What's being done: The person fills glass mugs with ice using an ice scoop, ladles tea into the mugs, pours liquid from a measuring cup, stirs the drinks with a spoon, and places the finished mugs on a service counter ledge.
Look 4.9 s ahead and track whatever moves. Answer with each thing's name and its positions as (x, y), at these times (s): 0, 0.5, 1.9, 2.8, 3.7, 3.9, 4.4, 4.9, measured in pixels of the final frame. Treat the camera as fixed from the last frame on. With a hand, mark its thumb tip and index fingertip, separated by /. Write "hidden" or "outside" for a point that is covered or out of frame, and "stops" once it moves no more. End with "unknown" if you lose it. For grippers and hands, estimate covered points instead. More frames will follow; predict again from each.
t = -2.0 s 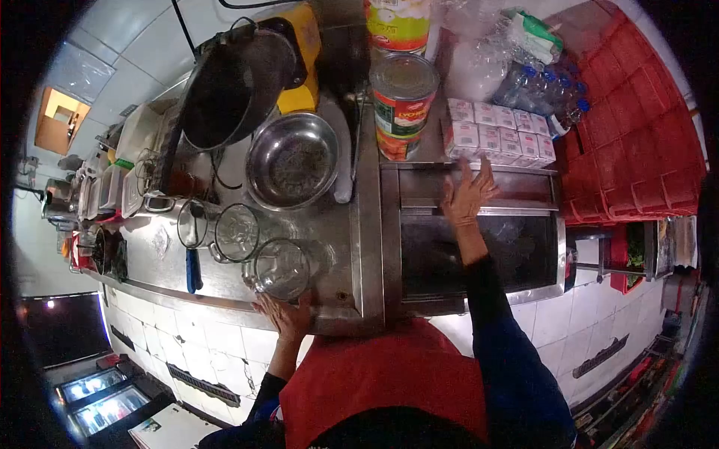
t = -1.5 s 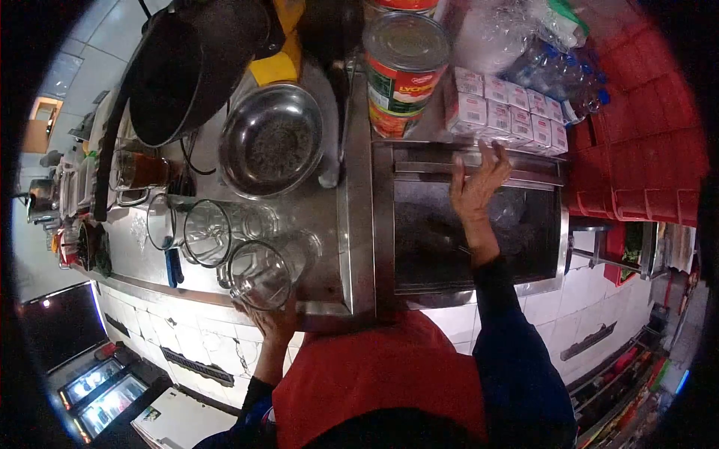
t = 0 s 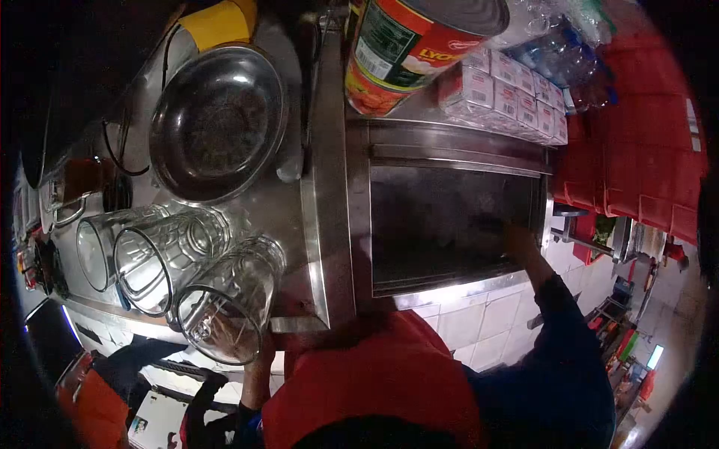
metal ice scoop: (485, 230) hidden (398, 213) (441, 237) (474, 204) (476, 190) (288, 222) (238, 292)
left hand: (265, 318)/(259, 319) (252, 316)/(244, 309) (265, 326)/(261, 321) (325, 357)/(324, 351) (421, 307)/(430, 272) (414, 375)/(414, 344) (270, 378)/(141, 382) (255, 373)/(131, 389)
right hand: (503, 229)/(505, 217) (422, 209)/(423, 188) (407, 204)/(406, 194) (470, 248)/(467, 242) (507, 214)/(498, 196) (521, 208)/(510, 173) (339, 174)/(250, 106) (223, 278)/(196, 169)

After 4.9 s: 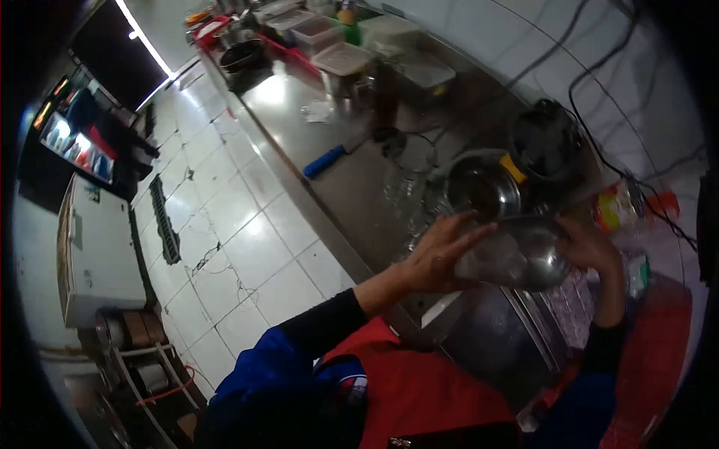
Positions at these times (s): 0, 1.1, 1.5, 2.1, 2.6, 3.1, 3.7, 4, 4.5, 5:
metal ice scoop: (522, 254) (501, 348) (478, 342) (450, 335) (488, 340) (523, 331) (503, 228) (506, 223) stops
left hand: (476, 282)/(495, 225) (427, 269)/(425, 237) (375, 289)/(372, 269) (395, 298)/(414, 285) (405, 292)/(393, 265) (417, 260)/(397, 210) (478, 254)/(502, 179) (480, 236)/(494, 165) (476, 223)/(485, 175) (483, 238)/(493, 176)
right hand: (559, 246)/(553, 231) (512, 364)/(513, 357) (466, 346)/(473, 338) (464, 323)/(468, 317) (494, 355)/(495, 350) (537, 350)/(531, 348) (530, 238)/(524, 230) (536, 233)/(532, 222) (545, 229)/(544, 223) (545, 229)/(549, 217)

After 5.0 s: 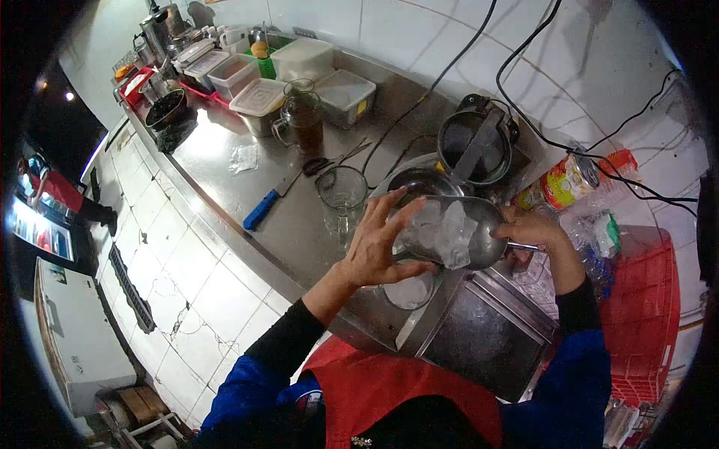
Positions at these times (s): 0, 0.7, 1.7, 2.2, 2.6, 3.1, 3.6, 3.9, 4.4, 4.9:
metal ice scoop: (455, 232) (463, 231) (461, 230) (460, 233) (457, 233) (471, 258) (503, 328) (473, 346) (462, 345) (452, 345)
left hand: (428, 264)/(424, 202) (461, 265)/(474, 245) (339, 204)/(334, 195) (368, 200)/(370, 166) (404, 255)/(408, 225) (343, 180)/(331, 166) (343, 192)/(337, 176) (324, 267)/(319, 249) (306, 311)/(296, 285) (303, 307)/(295, 299)
right hand: (494, 234)/(496, 216) (490, 230)/(492, 204) (493, 228)/(491, 215) (488, 234)/(491, 216) (486, 239)/(488, 226) (499, 262)/(496, 257) (525, 332)/(521, 325) (489, 353)/(484, 351) (461, 329)/(458, 332) (450, 316)/(448, 318)

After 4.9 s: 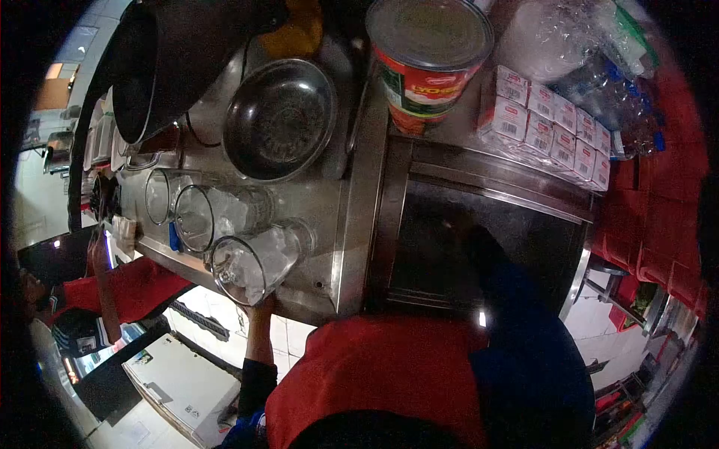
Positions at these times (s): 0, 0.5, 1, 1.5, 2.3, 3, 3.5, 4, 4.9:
metal ice scoop: (455, 247) (442, 249) (467, 261) (372, 222) (253, 182) (165, 194) (175, 196) (207, 305) (449, 256)
left hand: (261, 281)/(253, 276) (264, 272)/(227, 261) (244, 275)/(217, 265) (153, 288)/(135, 267) (172, 242)/(148, 232) (141, 232)/(122, 205) (149, 243)/(125, 229) (223, 331)/(174, 283) (232, 277)/(190, 244)
right hand: (436, 212)/(437, 214) (481, 250)/(480, 250) (500, 264)/(496, 248) (437, 263)/(427, 212) (280, 212)/(289, 144) (156, 212)/(176, 159) (167, 216)/(188, 151) (226, 364)/(174, 264) (473, 268)/(478, 258)

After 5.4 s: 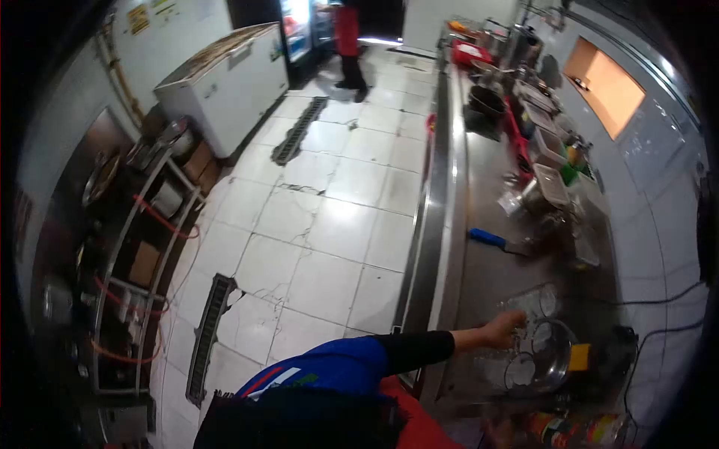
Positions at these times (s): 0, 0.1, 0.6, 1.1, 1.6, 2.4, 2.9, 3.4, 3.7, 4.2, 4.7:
clear glass mug: (511, 370) (511, 371) (494, 375) (328, 292) (258, 221) (362, 113) (400, 81) (474, 104) (489, 114) (476, 62) (459, 42)
clear glass mug: (532, 336) (531, 338) (517, 335) (358, 225) (260, 175) (350, 93) (403, 64) (489, 93) (507, 103) (493, 56) (466, 36)
clear glass mug: (530, 304) (528, 305) (499, 305) (332, 210) (247, 182) (319, 98) (384, 59) (481, 84) (502, 95) (490, 52) (456, 32)
left hand: (514, 344)/(527, 317) (512, 341)/(520, 324) (501, 340)/(498, 337) (343, 251)/(340, 240) (260, 196)/(256, 191) (344, 112)/(340, 106) (389, 76)/(389, 70) (471, 97)/(474, 90) (492, 103)/(495, 102) (477, 60)/(478, 53) (453, 40)/(452, 35)
right hand: (482, 418)/(492, 410) (480, 403)/(493, 393) (436, 376)/(446, 358) (317, 296)/(320, 272) (263, 245)/(258, 226) (366, 130)/(369, 125) (397, 88)/(411, 84) (462, 123)/(478, 140) (474, 114)/(499, 135) (504, 66)/(507, 64) (532, 68)/(538, 72)

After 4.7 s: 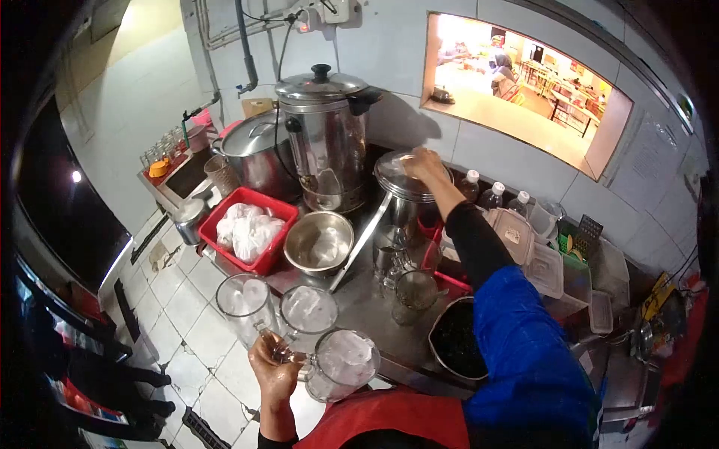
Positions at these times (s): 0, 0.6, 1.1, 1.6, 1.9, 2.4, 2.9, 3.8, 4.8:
clear glass mug: (342, 364) (329, 333) (327, 326) (294, 335) (291, 341) (299, 331) (348, 279) (368, 272) (353, 290)
clear glass mug: (307, 315) (303, 286) (304, 283) (263, 299) (260, 307) (273, 288) (339, 231) (361, 226) (347, 239)
clear glass mug: (247, 306) (255, 274) (257, 273) (220, 297) (218, 306) (228, 277) (298, 209) (320, 208) (307, 222)
round steel pot lid: (411, 175) (487, 179) (478, 180) stops
long steel ladle: (364, 238) (364, 238) (364, 238) (376, 225) (376, 235) (365, 211) (429, 157) (436, 129) (441, 155)
left hand: (302, 356)/(281, 350) (292, 322)/(278, 313) (294, 316)/(278, 310) (261, 333)/(244, 328) (257, 344)/(241, 334) (263, 322)/(248, 314) (321, 264)/(309, 246) (340, 259)/(331, 242) (330, 275)/(321, 256)
right hand: (408, 163)/(415, 158) (485, 161)/(490, 157) (423, 165)/(424, 161) (331, 276)/(328, 272) (364, 251)/(364, 249) (363, 205)/(363, 200) (414, 162)/(416, 157) (420, 112)/(421, 108) (417, 145)/(416, 140)

